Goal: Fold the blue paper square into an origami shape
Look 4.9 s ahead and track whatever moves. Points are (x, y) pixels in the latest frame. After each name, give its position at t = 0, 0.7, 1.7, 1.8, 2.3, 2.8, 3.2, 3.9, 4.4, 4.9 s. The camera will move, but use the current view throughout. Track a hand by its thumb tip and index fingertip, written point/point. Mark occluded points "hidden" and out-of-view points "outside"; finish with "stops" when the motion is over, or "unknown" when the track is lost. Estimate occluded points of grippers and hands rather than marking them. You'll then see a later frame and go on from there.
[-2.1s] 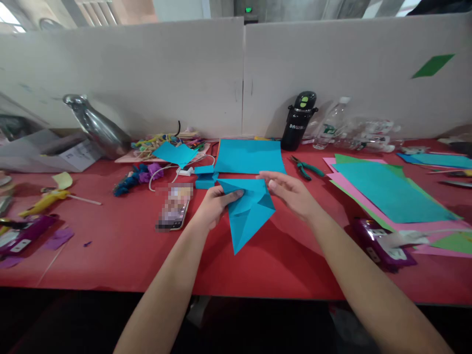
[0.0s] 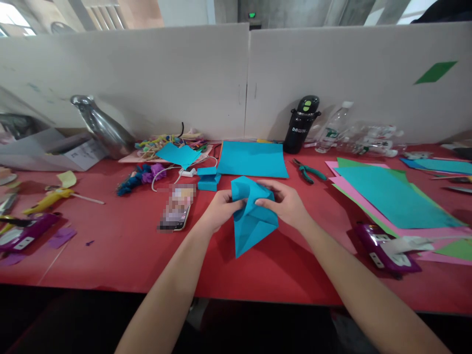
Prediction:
creased blue origami paper: (251, 213) (250, 212) (251, 212) (251, 213) (250, 212) (250, 213) (254, 202) (255, 198) (257, 190) (262, 192)
left hand: (252, 201)/(251, 203) (252, 201)/(250, 198) (251, 200)/(252, 201) (252, 200)/(252, 201) (251, 199)/(252, 199) (250, 195)/(254, 195) (253, 197)/(255, 191) (256, 200)/(251, 193) (251, 198)/(244, 199) (251, 200)/(250, 192)
right hand: (256, 202)/(256, 182) (263, 198)/(258, 187) (256, 203)/(254, 180) (256, 203)/(254, 180) (256, 205)/(255, 180) (255, 205)/(255, 179) (259, 196)/(264, 173) (261, 192)/(266, 173) (273, 183)/(270, 187) (285, 182)/(272, 195)

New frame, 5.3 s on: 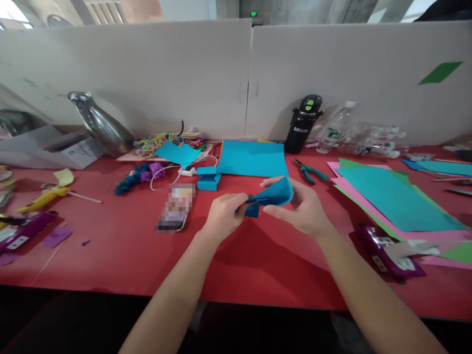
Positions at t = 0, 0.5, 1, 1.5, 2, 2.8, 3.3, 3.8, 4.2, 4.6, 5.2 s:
creased blue origami paper: (268, 197) (263, 202) (260, 197) (242, 185) (238, 184) (243, 190) (242, 185) (250, 191) (248, 190) (240, 189) (247, 186)
left hand: (248, 203)/(252, 205) (248, 200)/(254, 192) (248, 186)/(249, 195) (237, 184)/(236, 186) (227, 182)/(219, 183) (235, 184)/(235, 183) (241, 187)/(236, 181) (249, 195)/(242, 184) (246, 193)/(241, 183) (240, 190)/(234, 182) (248, 200)/(248, 189)
right hand: (266, 208)/(265, 188) (264, 205)/(261, 205) (268, 207)/(256, 203) (249, 225)/(245, 209) (254, 215)/(244, 200) (252, 218)/(243, 206) (251, 220)/(252, 183) (263, 195)/(261, 193) (262, 196)/(264, 178) (252, 220)/(245, 206) (254, 207)/(250, 207)

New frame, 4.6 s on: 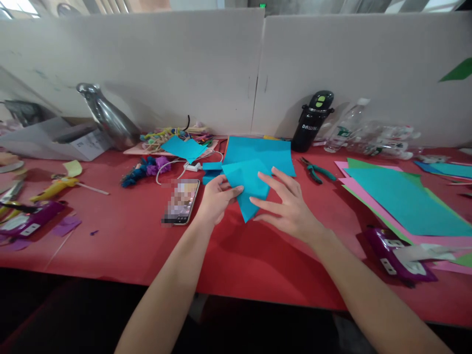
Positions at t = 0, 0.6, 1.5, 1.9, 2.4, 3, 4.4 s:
creased blue origami paper: (246, 185) (254, 182) (268, 203) (272, 210) (268, 212) (261, 213) (262, 192)
left hand: (247, 186)/(240, 178) (254, 197)/(254, 185) (261, 205)/(263, 197) (260, 209)/(269, 209) (264, 198)/(263, 193) (263, 202)/(262, 198) (252, 197)/(255, 195)
right hand: (258, 217)/(251, 202) (260, 204)/(256, 204) (263, 196)/(267, 198) (263, 205)/(261, 186) (269, 205)/(281, 203) (269, 205)/(272, 210) (274, 196)/(275, 201)

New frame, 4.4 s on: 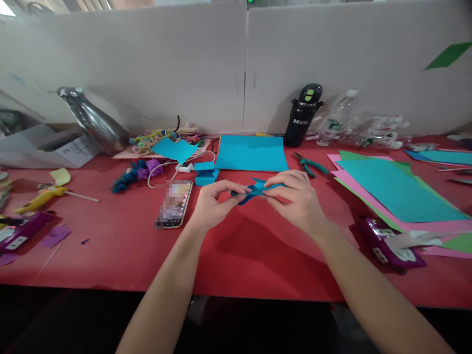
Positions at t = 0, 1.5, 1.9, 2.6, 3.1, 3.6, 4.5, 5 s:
creased blue origami paper: (253, 191) (255, 202) (248, 188) (245, 184) (245, 179) (243, 181) (246, 170) (246, 171)
left hand: (244, 196)/(246, 194) (250, 196)/(255, 196) (238, 182)/(238, 178) (230, 181)/(223, 179) (235, 185)/(233, 181) (238, 192)/(240, 184) (237, 182)/(230, 186) (230, 180)/(223, 181)
right hand: (266, 194)/(267, 198) (258, 203)/(260, 200) (266, 189)/(271, 170) (262, 193)/(257, 185) (250, 201)/(252, 191) (247, 203)/(248, 180) (269, 179)/(267, 176) (270, 179)/(269, 181)

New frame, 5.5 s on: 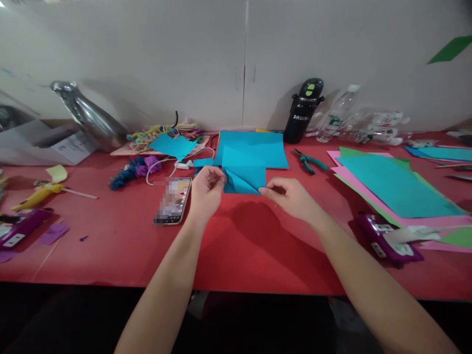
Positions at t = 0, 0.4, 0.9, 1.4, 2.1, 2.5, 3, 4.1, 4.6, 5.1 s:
creased blue origami paper: (244, 171) (245, 174) (245, 173) (245, 181) (247, 176) (247, 178) (249, 177) (253, 178) (254, 194) (258, 197)
left hand: (229, 178)/(223, 178) (232, 179)/(225, 176) (235, 185)/(229, 171) (233, 179)/(234, 173) (236, 184)/(234, 175) (237, 184)/(235, 176) (239, 185)/(238, 177) (240, 182)/(235, 184) (244, 183)/(243, 186) (249, 188)/(250, 188)
right hand: (261, 189)/(271, 199) (262, 188)/(275, 199) (265, 179)/(274, 193) (266, 178)/(273, 190) (264, 185)/(269, 186) (264, 182)/(273, 188) (265, 180)/(272, 179) (274, 179)/(274, 180) (266, 187)/(267, 166) (265, 183)/(268, 168)

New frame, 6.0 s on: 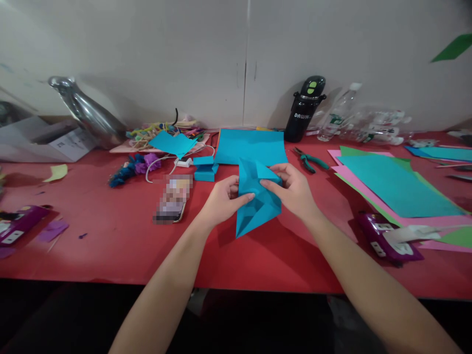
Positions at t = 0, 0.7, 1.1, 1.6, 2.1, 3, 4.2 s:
creased blue origami paper: (257, 196) (256, 193) (252, 192) (253, 193) (251, 190) (253, 184) (252, 195)
left hand: (257, 196)/(255, 183) (256, 196)/(250, 183) (252, 194)/(245, 185) (253, 196)/(247, 183) (251, 192)/(249, 183) (246, 184)/(239, 174) (233, 193)/(244, 189)
right hand: (262, 181)/(269, 172) (264, 181)/(262, 184) (275, 174)/(274, 181) (272, 173)/(273, 184) (264, 185)/(262, 165) (260, 188)/(261, 181) (264, 201)/(245, 194)

